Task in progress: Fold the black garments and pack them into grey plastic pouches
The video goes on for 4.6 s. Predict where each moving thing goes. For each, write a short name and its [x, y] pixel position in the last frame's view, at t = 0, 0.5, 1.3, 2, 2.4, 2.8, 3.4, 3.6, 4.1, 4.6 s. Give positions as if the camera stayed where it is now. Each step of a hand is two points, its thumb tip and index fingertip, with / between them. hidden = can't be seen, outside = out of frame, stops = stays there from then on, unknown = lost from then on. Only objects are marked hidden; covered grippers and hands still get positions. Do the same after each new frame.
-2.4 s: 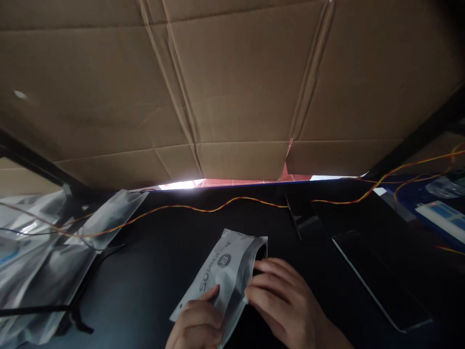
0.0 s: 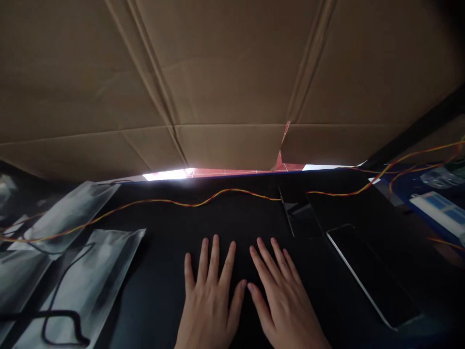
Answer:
grey plastic zip pouch: [91, 283] [91, 283] [98, 271] [195, 326] [189, 338] [186, 331] [178, 321] [179, 334] [145, 316] [66, 301]
black garment: hidden hidden hidden hidden hidden hidden hidden hidden [178, 299] [225, 292]
left hand: [233, 277]/[235, 245] [235, 280]/[234, 249] [108, 274]/[88, 258] [230, 291]/[240, 265] [213, 276]/[218, 258] [207, 290]/[230, 263] [187, 274]/[195, 249] [160, 301]/[172, 273] [154, 334]/[151, 298] [91, 326]/[111, 293]
right hand: [256, 282]/[252, 248] [253, 285]/[251, 256] [250, 286]/[249, 252] [251, 272]/[251, 290] [232, 273]/[233, 296] [232, 268]/[230, 283] outside [229, 316]/[215, 296] [189, 306]/[169, 309] [275, 287]/[275, 256]

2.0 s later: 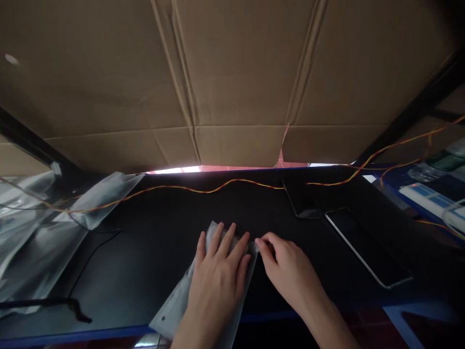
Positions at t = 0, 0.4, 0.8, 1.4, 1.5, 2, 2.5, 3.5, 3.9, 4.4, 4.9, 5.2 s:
grey plastic zip pouch: [211, 286] [206, 295] [203, 287] [197, 277] [202, 276] [172, 267] [108, 253] [107, 256] stops
black garment: hidden hidden hidden hidden hidden [198, 255] [239, 246] [232, 268] [241, 262] [243, 261] [243, 266] [241, 269]
left hand: [242, 253]/[250, 234] [227, 242]/[230, 231] [222, 252]/[242, 232] [207, 235]/[213, 217] [190, 244]/[199, 226] [179, 283]/[180, 247] [127, 274]/[142, 251] [171, 285]/[184, 277] [193, 282]/[190, 253] [215, 259]/[219, 240] [213, 313]/[231, 259] [224, 251]/[223, 220]
right hand: [260, 239]/[260, 256] [243, 241]/[244, 259] [243, 237]/[241, 250] [231, 314]/[224, 317] [242, 271]/[229, 258] [210, 256]/[195, 254] [281, 240]/[280, 217] [291, 266]/[281, 256] [285, 201]/[285, 207] [271, 302]/[251, 252] [257, 302]/[249, 246] [258, 241]/[253, 214]

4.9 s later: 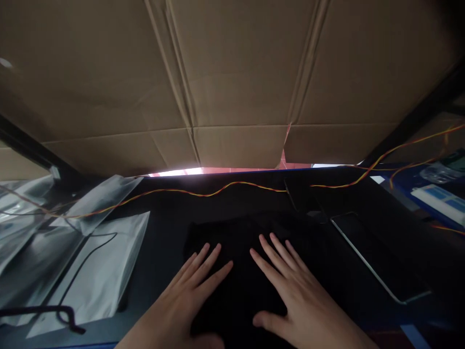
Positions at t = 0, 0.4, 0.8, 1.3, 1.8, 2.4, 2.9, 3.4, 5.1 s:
black garment: [243, 276] [241, 280] [245, 276] [245, 286] [237, 282] [242, 270] [250, 273] [243, 266] [237, 271]
left hand: [212, 327]/[230, 269] [223, 259]/[222, 226] [193, 226]/[204, 213] unknown
right hand: [259, 316]/[249, 254] [259, 250]/[254, 220] [283, 215]/[281, 206] [313, 273]/[302, 254] [282, 278]/[275, 275] [281, 263]/[277, 245] [325, 256]/[331, 261] [262, 283]/[250, 264] [247, 281]/[223, 272]

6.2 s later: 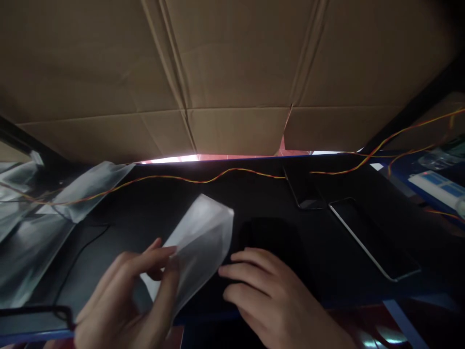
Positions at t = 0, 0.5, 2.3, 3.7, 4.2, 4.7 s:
grey plastic zip pouch: [192, 249] [190, 244] [207, 266] [205, 275] [208, 273] [240, 245]
black garment: [269, 252] [288, 292] hidden hidden hidden hidden
left hand: [168, 263]/[168, 257] [203, 260]/[211, 252] outside/[215, 240] [208, 319]/[212, 264] unknown
right hand: [237, 297]/[225, 291] [308, 304]/[284, 272] unknown

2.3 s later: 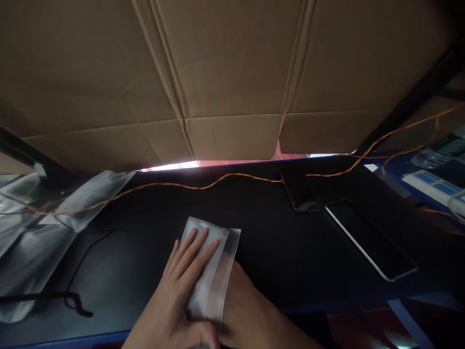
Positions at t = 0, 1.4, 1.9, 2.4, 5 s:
grey plastic zip pouch: [206, 272] [204, 281] [207, 279] [237, 250] [101, 271]
left hand: outside/[213, 246] [207, 326]/[210, 269] unknown

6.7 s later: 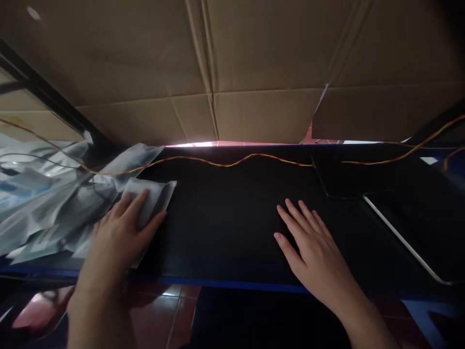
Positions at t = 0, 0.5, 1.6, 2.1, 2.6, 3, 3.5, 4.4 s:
grey plastic zip pouch: [178, 216] [222, 218] [248, 244] [248, 244] [249, 245] [249, 242] [154, 231] [134, 224]
black garment: hidden hidden hidden hidden hidden hidden [266, 211] [278, 227]
right hand: [277, 234]/[277, 207] [278, 233]/[278, 207] [277, 276]/[284, 295] [280, 257]/[280, 273] [285, 265]/[275, 271] [271, 248]/[250, 215] [303, 229]/[276, 206] [333, 212]/[331, 194]

